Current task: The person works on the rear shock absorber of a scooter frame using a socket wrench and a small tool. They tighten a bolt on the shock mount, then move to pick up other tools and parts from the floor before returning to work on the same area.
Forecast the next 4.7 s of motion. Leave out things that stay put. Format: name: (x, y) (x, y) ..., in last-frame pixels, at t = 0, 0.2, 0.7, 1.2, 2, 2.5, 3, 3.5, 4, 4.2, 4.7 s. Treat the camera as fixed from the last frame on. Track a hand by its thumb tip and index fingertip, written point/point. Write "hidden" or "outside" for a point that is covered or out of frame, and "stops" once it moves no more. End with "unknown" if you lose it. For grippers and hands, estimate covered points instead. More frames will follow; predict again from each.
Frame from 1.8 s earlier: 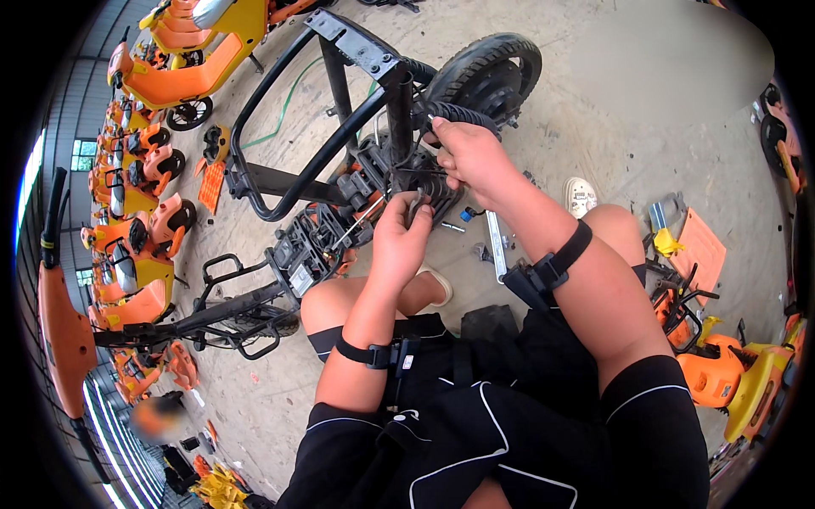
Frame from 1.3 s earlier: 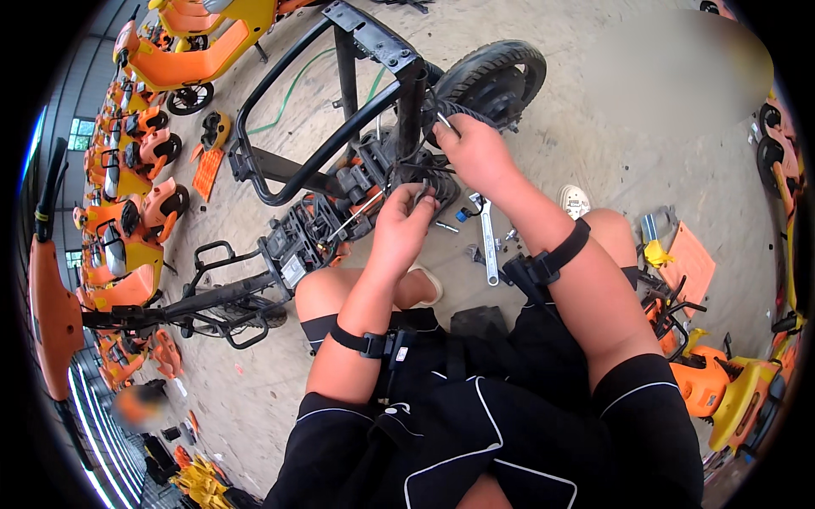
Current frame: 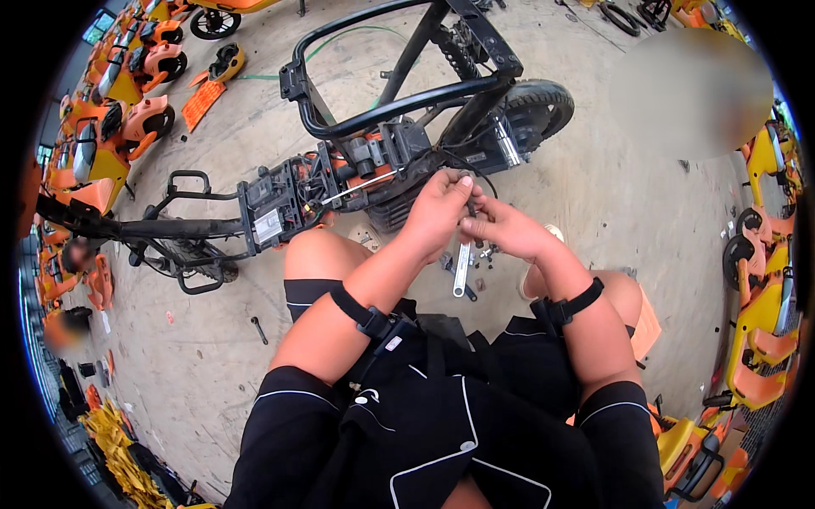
left hand: (469, 177)/(471, 181) (474, 181)/(473, 179) (480, 199)/(478, 188) (458, 193)/(460, 178) (461, 221)/(461, 215) (469, 219)/(468, 213) (463, 245)/(454, 237) (486, 239)/(487, 228) (505, 230)/(505, 216) (514, 231)/(523, 222) (462, 158)/(477, 142)
right hand: (467, 221)/(463, 210) (490, 208)/(485, 218) (518, 217)/(512, 230) (502, 259)/(502, 256) (478, 270)/(484, 272) (467, 260)/(471, 262) (453, 263)/(456, 265) (477, 278)/(477, 276) (492, 218)/(498, 225) (522, 203)/(530, 215) (544, 200)/(539, 202)

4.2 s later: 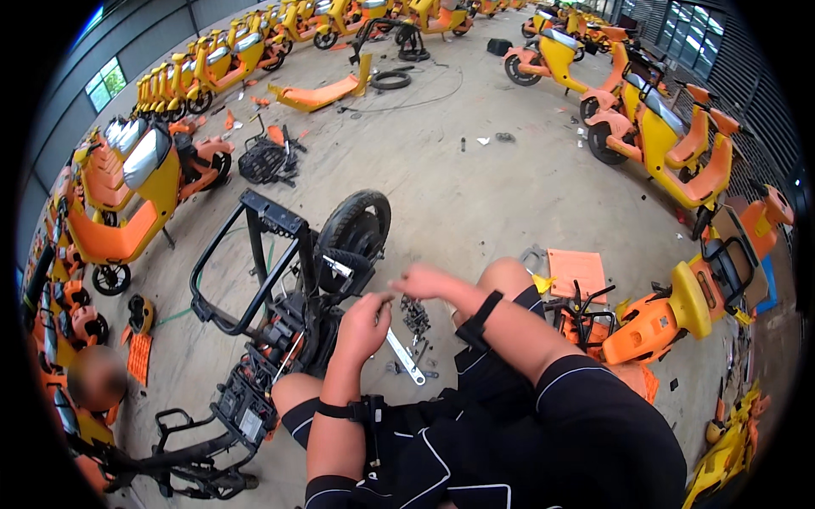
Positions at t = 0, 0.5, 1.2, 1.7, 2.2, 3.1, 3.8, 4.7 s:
left hand: (388, 308)/(389, 298) (314, 292)/(314, 279) (302, 251)/(264, 239) (313, 281)/(259, 269) (346, 179)/(338, 196) (395, 55)/(393, 59) (458, 11)/(456, 13) (458, 20)/(454, 22)
right hand: (393, 287)/(407, 289) (407, 272)/(409, 275) (446, 259)/(442, 266) (656, 292)/(658, 299) (573, 111)/(573, 118) (536, 52)/(539, 60) (545, 69)/(545, 73) (535, 30)/(537, 34)

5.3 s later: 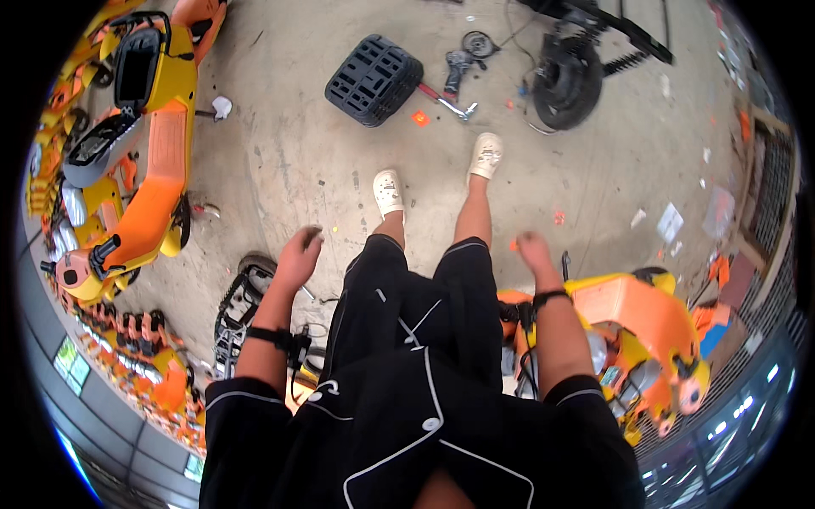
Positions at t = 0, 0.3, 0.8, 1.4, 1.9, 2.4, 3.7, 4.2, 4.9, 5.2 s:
red-handled ratchet wrench: (444, 102) (444, 102) (447, 114) (615, 227) (333, 385) (316, 388) (396, 432) (421, 461) (429, 452) (419, 484)
short chrome socket: (471, 109) (487, 125) (511, 153) (554, 209) hidden hidden hidden (423, 456) (427, 473) (428, 479)
left hand: (320, 239)/(318, 231) (339, 359)/(337, 361) (362, 330)/(361, 329) (257, 232)/(260, 230) (310, 130)/(300, 118) (403, 312)/(402, 299) (501, 438)/(503, 434) (505, 446)/(507, 442) (492, 476)/(493, 472) (467, 485)/(466, 482)
right hand: (520, 235)/(524, 238) (459, 106)/(466, 104) (464, 125)/(465, 124) (570, 227)/(575, 221) (317, 377)/(315, 373) (298, 379)/(296, 376) (396, 432)/(393, 429) (422, 462)/(421, 461) (433, 454)/(433, 453) (426, 483)/(426, 482)

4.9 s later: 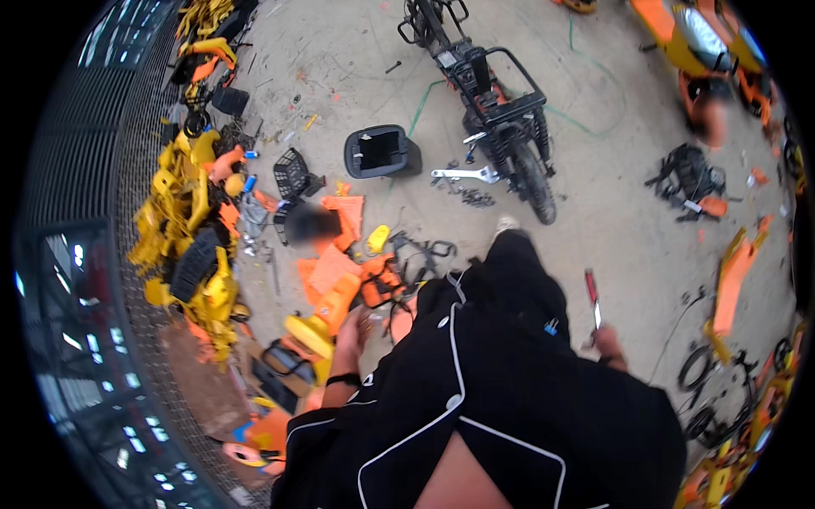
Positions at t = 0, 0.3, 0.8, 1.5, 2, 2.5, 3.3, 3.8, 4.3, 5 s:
red-handled ratchet wrench: (595, 304) (602, 152) (543, 213) (491, 213) (481, 211) (448, 191) (466, 161) (468, 165) (458, 155) (425, 134)
short chrome socket: (602, 257) (572, 181) (507, 189) (483, 184) (488, 184) (451, 157) (445, 145) (454, 148) (446, 139) (427, 126)
small thin metal tool: hidden hidden hidden hidden (447, 136) (424, 147) hidden hidden hidden hidden
left hand: (357, 309)/(362, 307) (363, 165)/(375, 163) (394, 84)/(395, 89) (443, 111)/(442, 115) (442, 135)/(449, 138) (420, 142)/(429, 144) (445, 153)/(452, 147) (451, 157)/(461, 158) (439, 144)/(446, 141) (418, 133)/(425, 137)
right hand: (594, 335)/(595, 336) (588, 188)/(588, 184) (515, 204)/(520, 206) (484, 196)/(484, 197) (482, 195)/(485, 196) (443, 168)/(445, 172) (447, 148)/(461, 149) (456, 152)/(463, 153) (448, 150)/(466, 159) (426, 132)/(420, 141)

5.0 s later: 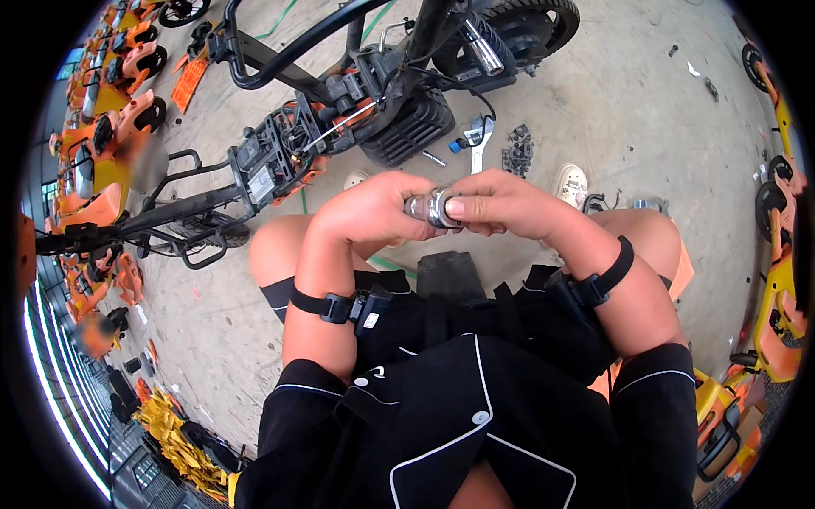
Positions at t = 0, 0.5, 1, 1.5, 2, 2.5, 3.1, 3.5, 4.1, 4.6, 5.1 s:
red-handled ratchet wrench: (447, 209) (594, 126) (545, 112) (517, 108) (528, 128) (578, 112) (566, 98) (568, 90) (535, 95) (531, 79) (516, 88)
short chrome socket: (418, 206) (426, 171) hidden hidden hidden hidden hidden hidden hidden hidden hidden
left hand: (436, 235)/(446, 216) (431, 189)/(416, 180) (452, 189)/(440, 189) (456, 185)/(447, 180) (460, 128)/(463, 120) (508, 109)/(519, 124) (502, 109)/(508, 105) (505, 108)/(511, 101) (495, 110)/(503, 96) (493, 105)/(500, 92) (492, 89)/(502, 93)
right hand: (447, 202)/(464, 229) (608, 97)/(563, 134) (536, 85)/(521, 134) (516, 87)/(512, 136) (491, 129)/(512, 125) (519, 130)/(542, 116) (512, 115)/(532, 104) (515, 109)/(534, 96) (507, 109)/(514, 94) (506, 99)/(509, 80) (505, 104)/(503, 86)

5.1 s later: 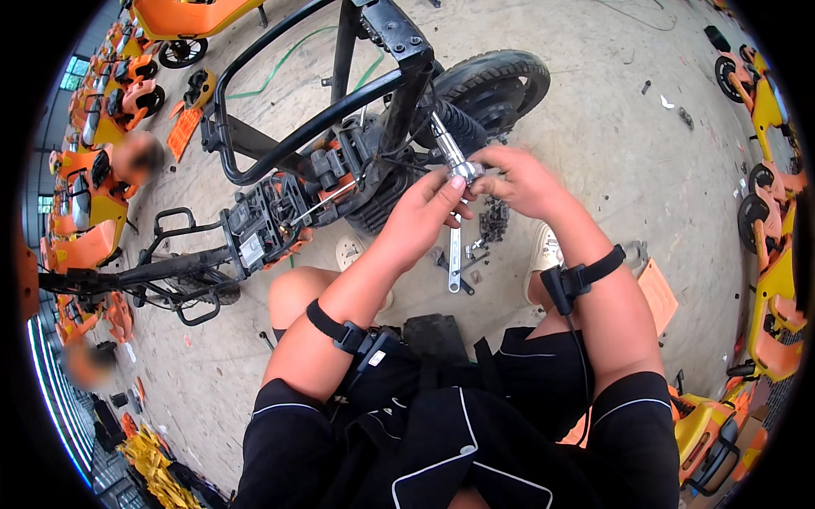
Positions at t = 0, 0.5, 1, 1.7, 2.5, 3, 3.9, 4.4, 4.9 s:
red-handled ratchet wrench: (484, 172) (473, 178) (471, 178) (461, 177) (480, 190) (483, 188) (475, 179) stops
long chrome socket with bit: (448, 145) (449, 146) (450, 147) (444, 151) (463, 161) (464, 157) (452, 147) stops
left hand: (459, 180)/(471, 178) (457, 177)/(462, 172) (462, 174)/(473, 183) (482, 167)/(463, 149) (492, 176)/(477, 155) (493, 177)/(478, 154) (488, 165)/(476, 146) (477, 162)/(451, 139) (444, 149)/(452, 135)
right hand: (474, 188)/(473, 168) (462, 194)/(453, 178) (471, 171)/(462, 184) (469, 170)/(460, 168) (484, 178)/(482, 178) (483, 170)/(470, 176) (469, 200)/(466, 143) (454, 191)/(466, 136) (450, 184)/(453, 130)

